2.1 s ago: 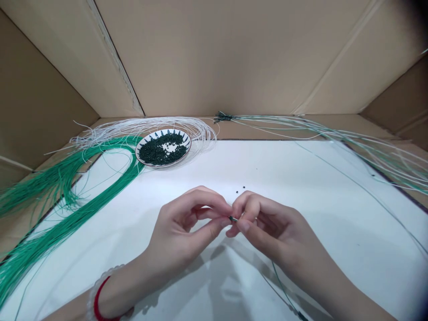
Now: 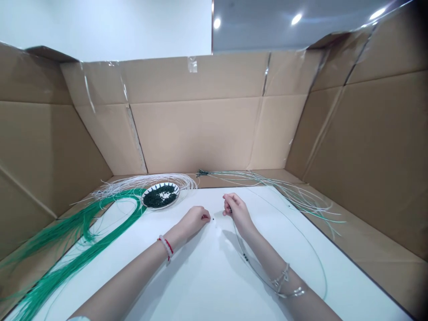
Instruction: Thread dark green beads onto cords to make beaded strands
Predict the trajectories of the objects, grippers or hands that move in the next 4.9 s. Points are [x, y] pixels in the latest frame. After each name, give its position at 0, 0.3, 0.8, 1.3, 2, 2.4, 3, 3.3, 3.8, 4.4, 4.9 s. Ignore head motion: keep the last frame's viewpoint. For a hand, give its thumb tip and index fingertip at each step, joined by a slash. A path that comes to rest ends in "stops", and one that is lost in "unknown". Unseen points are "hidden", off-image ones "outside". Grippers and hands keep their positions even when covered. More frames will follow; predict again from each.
green and white cord strand with beads: [236, 234] [234, 235] [235, 242] [226, 244] [197, 221] [209, 228] [210, 229] [210, 229] [211, 231] stops
left hand: [214, 220]/[213, 217] [216, 218]/[215, 214] [220, 219]/[219, 215] [199, 216]/[198, 217] [195, 224]/[195, 225] [195, 224]/[194, 223] [196, 227]/[198, 223] [197, 228]/[199, 224] [196, 229]/[200, 225] stops
right hand: [222, 194]/[220, 195] [219, 195]/[216, 196] [213, 200]/[211, 202] [205, 209]/[202, 217] [197, 221]/[197, 227] [197, 224]/[198, 233] [198, 226]/[199, 232] [198, 226]/[199, 233] [199, 229]/[202, 236] [199, 230]/[201, 234] [201, 235]/[204, 236]

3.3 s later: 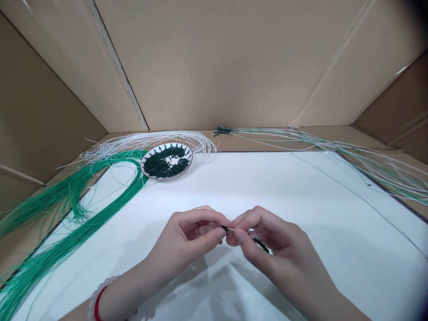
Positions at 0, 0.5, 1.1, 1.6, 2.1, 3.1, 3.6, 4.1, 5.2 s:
green and white cord strand with beads: [261, 244] [262, 247] [262, 247] [264, 248] [261, 242] [260, 243] [259, 243] [259, 243] [288, 295]
right hand: [232, 231]/[235, 243] [233, 234]/[239, 248] [233, 236]/[240, 246] [236, 244]/[245, 249] [230, 228]/[235, 244] [229, 228]/[237, 245] [225, 230]/[234, 245] stops

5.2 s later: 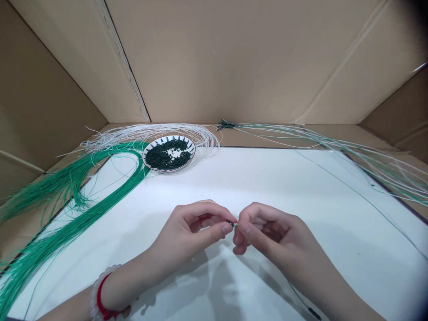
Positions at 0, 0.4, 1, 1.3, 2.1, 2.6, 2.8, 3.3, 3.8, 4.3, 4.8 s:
green and white cord strand with beads: [292, 287] [294, 293] [232, 222] [231, 219] [234, 221] [230, 213] [231, 213] [258, 255] [266, 267] [269, 270] [270, 272]
pinch of dark green beads: [232, 225] [231, 224] [226, 219] [223, 216] [219, 212] hidden hidden hidden hidden hidden [229, 221]
left hand: [233, 227]/[239, 229] [231, 226]/[238, 229] [229, 225]/[233, 230] [230, 220]/[232, 226] [225, 216]/[227, 224] [219, 205]/[218, 212] [217, 201]/[215, 209] [222, 210]/[221, 218] [225, 220]/[240, 212] [230, 222]/[241, 208] [233, 223]/[232, 220]
right hand: [230, 220]/[240, 239] [231, 218]/[242, 238] [230, 220]/[239, 239] [228, 221]/[231, 227] [233, 224]/[239, 233] [231, 213]/[233, 230] [233, 213]/[233, 230] [230, 213]/[227, 221] [234, 218]/[242, 235] [236, 221]/[246, 239] [235, 225]/[245, 241]

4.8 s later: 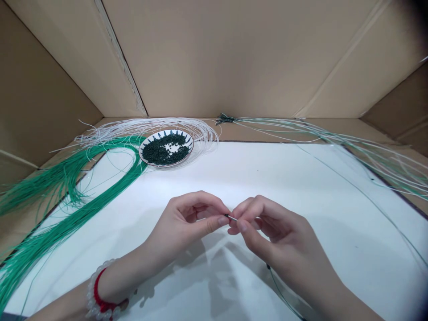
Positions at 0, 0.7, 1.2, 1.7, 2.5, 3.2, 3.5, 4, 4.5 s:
green and white cord strand with beads: [269, 267] [268, 269] [268, 269] [269, 268] [270, 266] [267, 260] [258, 256] [252, 259] [246, 236]
left hand: [232, 218]/[231, 215] [233, 221]/[231, 217] [232, 221]/[230, 218] [232, 221]/[231, 217] [233, 223]/[232, 221] [227, 220]/[231, 223] [222, 221]/[229, 222] [222, 211]/[219, 216] [212, 181]/[202, 190]
right hand: [233, 220]/[244, 236] [233, 220]/[245, 237] [233, 224]/[246, 238] [232, 219]/[245, 237] [232, 216]/[242, 235] [230, 215]/[239, 233] [223, 214]/[230, 231] [217, 213]/[223, 217] [229, 216]/[231, 216]

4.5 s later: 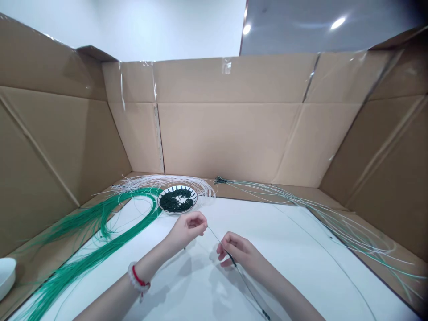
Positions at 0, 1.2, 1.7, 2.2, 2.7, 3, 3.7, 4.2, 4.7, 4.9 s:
green and white cord strand with beads: [233, 260] [237, 280] [239, 277] stops
left hand: [212, 222]/[206, 228] [203, 238]/[205, 237] [218, 245]/[217, 240] [219, 249]/[221, 241] [216, 250]/[219, 247] [216, 250]/[221, 247] stops
right hand: [221, 238]/[225, 248] [217, 246]/[217, 251] [222, 247]/[226, 255] [222, 249]/[227, 258] [222, 256]/[230, 259] [222, 256]/[229, 258] [221, 258]/[231, 261] [220, 257]/[230, 261] [219, 251]/[229, 259] [220, 251]/[229, 259]

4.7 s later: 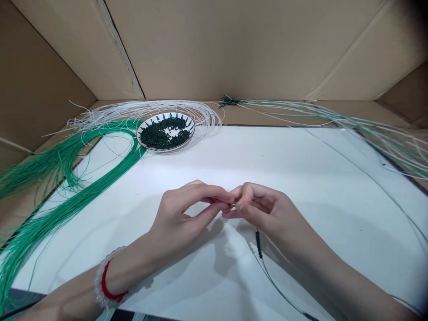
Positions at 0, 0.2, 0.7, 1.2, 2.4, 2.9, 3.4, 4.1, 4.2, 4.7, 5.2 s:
green and white cord strand with beads: [259, 245] [259, 245] [257, 242] [252, 234] [233, 202] [254, 209] [251, 210] [246, 214] [246, 213] [265, 242] [271, 255]
pinch of dark green beads: [230, 205] [231, 205] [229, 204] [224, 198] hidden [220, 196] [219, 198] [220, 202] [220, 203] [222, 203] [223, 205]
left hand: [223, 203]/[234, 203] [224, 204]/[233, 203] [226, 206]/[232, 200] [224, 201]/[221, 190] [224, 196]/[222, 193] [224, 199]/[221, 176] [222, 199]/[219, 182] [212, 206]/[227, 192] [215, 206]/[224, 189] [223, 201]/[217, 180] [226, 202]/[218, 181]
right hand: [228, 205]/[244, 216] [229, 204]/[245, 216] [227, 201]/[241, 216] [225, 195]/[228, 210] [235, 200]/[234, 205] [232, 199]/[239, 215] [230, 203]/[237, 217] [231, 209]/[237, 219] [231, 208]/[234, 218] [228, 200]/[235, 215] [229, 202]/[236, 215]

